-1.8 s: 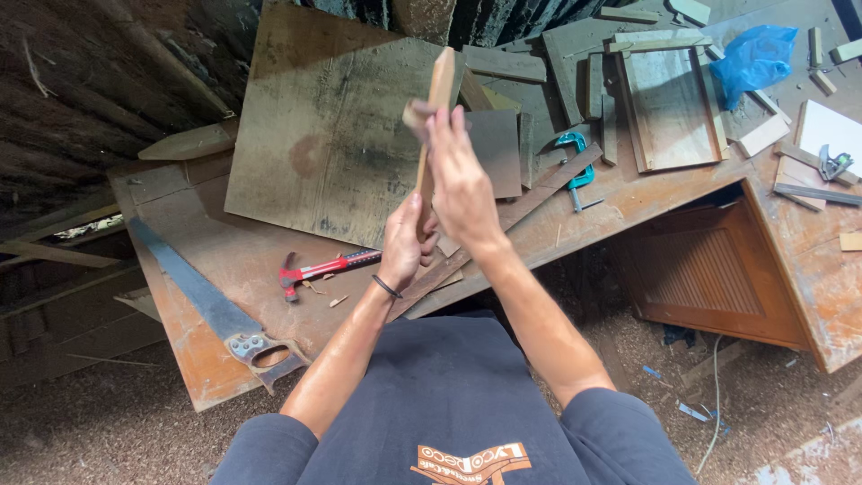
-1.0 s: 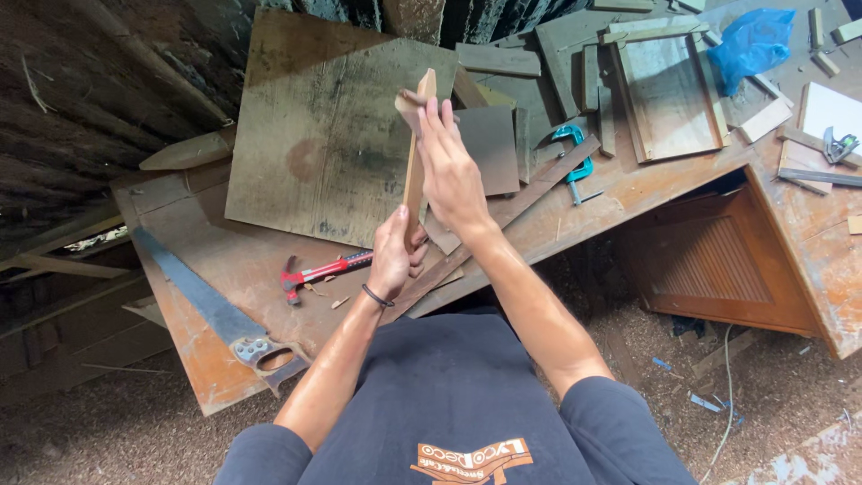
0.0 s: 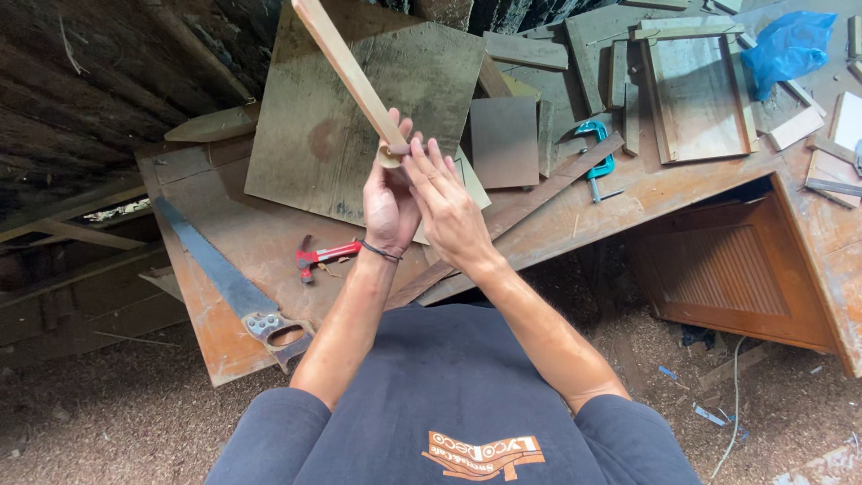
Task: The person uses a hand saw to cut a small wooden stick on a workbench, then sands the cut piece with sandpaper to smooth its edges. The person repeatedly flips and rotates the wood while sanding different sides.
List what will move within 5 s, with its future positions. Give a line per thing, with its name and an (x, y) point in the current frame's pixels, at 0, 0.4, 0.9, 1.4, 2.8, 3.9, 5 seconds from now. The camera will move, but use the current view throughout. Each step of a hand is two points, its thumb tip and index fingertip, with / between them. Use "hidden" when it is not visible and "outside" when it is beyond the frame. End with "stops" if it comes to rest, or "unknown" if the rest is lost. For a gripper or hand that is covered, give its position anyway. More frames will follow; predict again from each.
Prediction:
pointed wooden stick: (360, 89) (349, 112) (345, 135) (332, 129) (361, 120) (378, 121) (423, 148)
curled piece of sandpaper: (396, 156) (407, 201) (435, 192) (420, 189) (416, 203) (404, 175) (435, 53)
left hand: (378, 145)/(393, 114) (364, 144)/(388, 123) (349, 149)/(381, 146) (349, 150)/(378, 159) (375, 164)/(404, 176) (405, 184)/(421, 162) (411, 201)/(430, 220)
right hand: (415, 189)/(406, 155) (428, 222)/(411, 192) (441, 216)/(435, 191) (431, 213)/(424, 194) (418, 247)/(419, 202) (417, 222)/(406, 180) (444, 104)/(449, 57)

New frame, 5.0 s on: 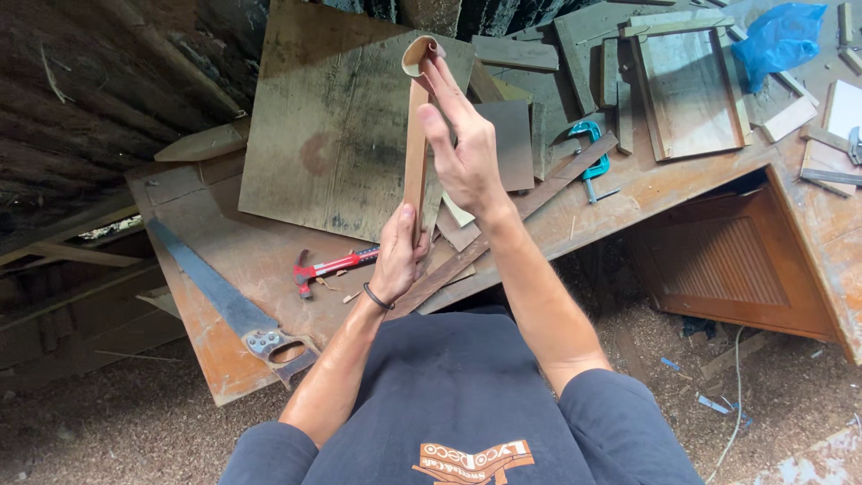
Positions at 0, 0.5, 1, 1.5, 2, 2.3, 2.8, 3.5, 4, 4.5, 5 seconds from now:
pointed wooden stick: (416, 152) (428, 154) (434, 164) (441, 179) (426, 174) (418, 184) (427, 191) (435, 196) (430, 182) (431, 185) (444, 186)
curled piece of sandpaper: (424, 58) (474, 60) (485, 85) (487, 95) (438, 126) (420, 143) (441, 107) (444, 116) (443, 153) (444, 157) (440, 181)
left hand: (406, 207)/(425, 224) (407, 204)/(428, 212) (408, 213)/(427, 223) (416, 222)/(422, 243) (407, 201)/(424, 235) (399, 206)/(414, 241) (403, 215)/(412, 252) (412, 211)/(421, 225) (416, 217)/(398, 209) (418, 223)/(399, 217) (434, 234)/(430, 241)
right hand: (434, 109)/(439, 62) (462, 96)/(456, 85) (476, 109)/(464, 96) (496, 112)/(480, 104) (440, 149)/(444, 118) (431, 151)/(428, 125) (443, 151)/(440, 123) (457, 148)/(450, 122) (469, 177)/(448, 158) (473, 175)/(443, 166) (475, 180)/(453, 171)

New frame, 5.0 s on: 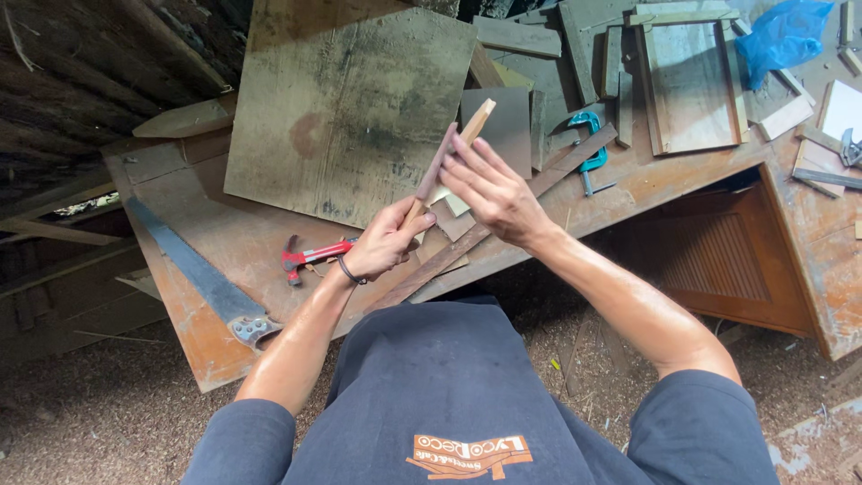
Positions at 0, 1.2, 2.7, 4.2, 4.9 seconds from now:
pointed wooden stick: (443, 168) (425, 175) (401, 155) (406, 165) (413, 164)
curled piece of sandpaper: (439, 163) (441, 122) (423, 122) (412, 132) (421, 144)
left hand: (432, 218)/(427, 225) (428, 226)/(420, 222) (415, 207)/(407, 205) (423, 211)/(420, 199) (428, 216)/(422, 185)
right hand: (475, 163)/(452, 152) (454, 154)/(438, 129) (430, 116)/(417, 118) (401, 138)/(405, 115) (414, 148)/(418, 119)

